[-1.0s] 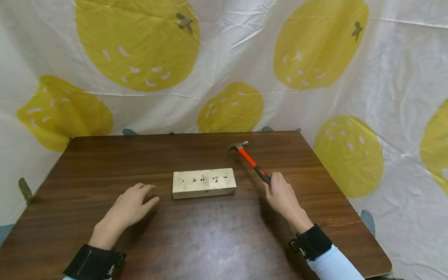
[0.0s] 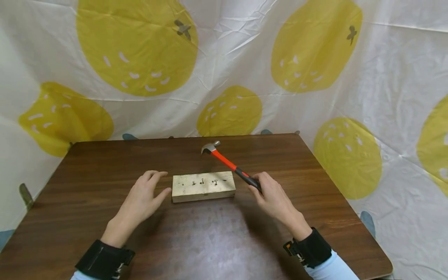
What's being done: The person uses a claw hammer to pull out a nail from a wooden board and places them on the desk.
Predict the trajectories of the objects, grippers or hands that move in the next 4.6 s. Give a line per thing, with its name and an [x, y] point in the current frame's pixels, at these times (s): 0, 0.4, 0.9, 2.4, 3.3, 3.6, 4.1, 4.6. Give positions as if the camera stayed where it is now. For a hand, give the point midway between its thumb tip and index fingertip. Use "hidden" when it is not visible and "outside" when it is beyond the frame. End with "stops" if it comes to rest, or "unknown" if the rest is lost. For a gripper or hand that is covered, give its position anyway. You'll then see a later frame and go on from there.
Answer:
red and black claw hammer: [232, 166] [225, 169] [216, 176] [208, 186] [207, 189] [207, 188] [209, 181] [205, 174]
left hand: [170, 178] [174, 175] [182, 173] [187, 175] [184, 179] stops
right hand: [245, 181] [241, 183] [237, 188] [227, 194] [224, 195] [226, 191] [232, 174] [232, 174]

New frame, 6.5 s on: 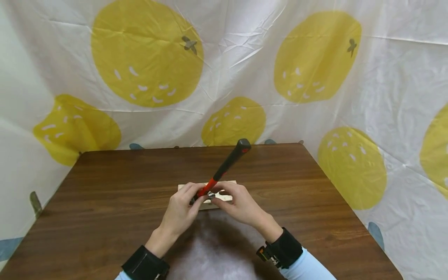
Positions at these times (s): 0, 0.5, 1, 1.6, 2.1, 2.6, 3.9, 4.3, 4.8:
red and black claw hammer: [220, 173] [222, 174] [221, 172] [225, 170] [226, 170] [231, 169] [248, 166] [243, 166] [235, 165]
left hand: [206, 189] [209, 189] [210, 188] [211, 188] [212, 189] [207, 186] [188, 188] [186, 191] [187, 197]
right hand: [208, 191] [205, 191] [205, 190] [206, 189] [208, 191] [215, 188] [234, 184] stops

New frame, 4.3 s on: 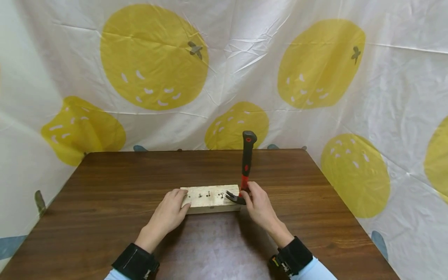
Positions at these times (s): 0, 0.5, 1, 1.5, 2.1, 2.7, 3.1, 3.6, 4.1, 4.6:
red and black claw hammer: [246, 170] [238, 168] [236, 167] [229, 166] [230, 165] [237, 167] [242, 168] [245, 169] [250, 170] [255, 170]
right hand: [237, 187] [234, 187] [233, 186] [230, 186] [228, 185] [230, 188] [231, 188] stops

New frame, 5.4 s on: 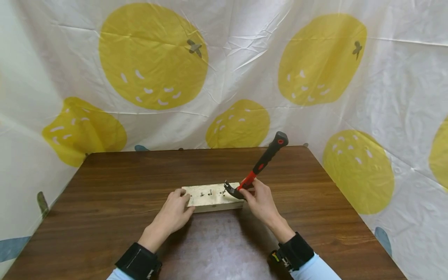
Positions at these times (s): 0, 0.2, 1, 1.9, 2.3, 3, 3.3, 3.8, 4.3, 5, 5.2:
red and black claw hammer: [259, 167] [259, 166] [255, 167] [253, 167] [252, 168] stops
thin metal nail: [225, 191] [224, 191] [217, 193] [213, 193] [212, 193] [210, 193] [209, 194] [205, 192] [194, 192] hidden hidden
left hand: [192, 198] [192, 197] [209, 184] [211, 187] [210, 187] [210, 188] [209, 188] [204, 188] [194, 189] [172, 194] [167, 198]
right hand: [236, 184] [236, 184] [231, 185] [226, 187] [225, 187] [223, 189] [224, 190] [226, 190] [229, 190] [232, 189] [233, 189]

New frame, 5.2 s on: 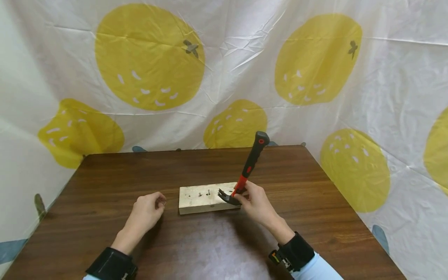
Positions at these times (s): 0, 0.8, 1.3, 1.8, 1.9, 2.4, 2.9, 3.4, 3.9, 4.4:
red and black claw hammer: [247, 170] [249, 169] [248, 170] [245, 170] [245, 170] [242, 168] [240, 168] [239, 169] [241, 170] [231, 167]
thin metal nail: hidden hidden [144, 212] [143, 213] [143, 213] [143, 213] [140, 215] [137, 218] stops
left hand: [165, 198] [150, 205] [147, 207] [146, 208] [145, 208] [146, 209] [161, 197] [189, 192] [198, 193] [201, 193]

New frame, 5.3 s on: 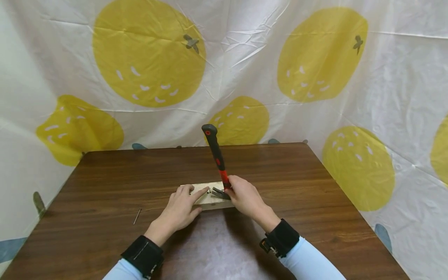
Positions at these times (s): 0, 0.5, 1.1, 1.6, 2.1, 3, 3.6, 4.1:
red and black claw hammer: [220, 163] [214, 162] [211, 162] [209, 162] [211, 163] [223, 164] [226, 164] [227, 164]

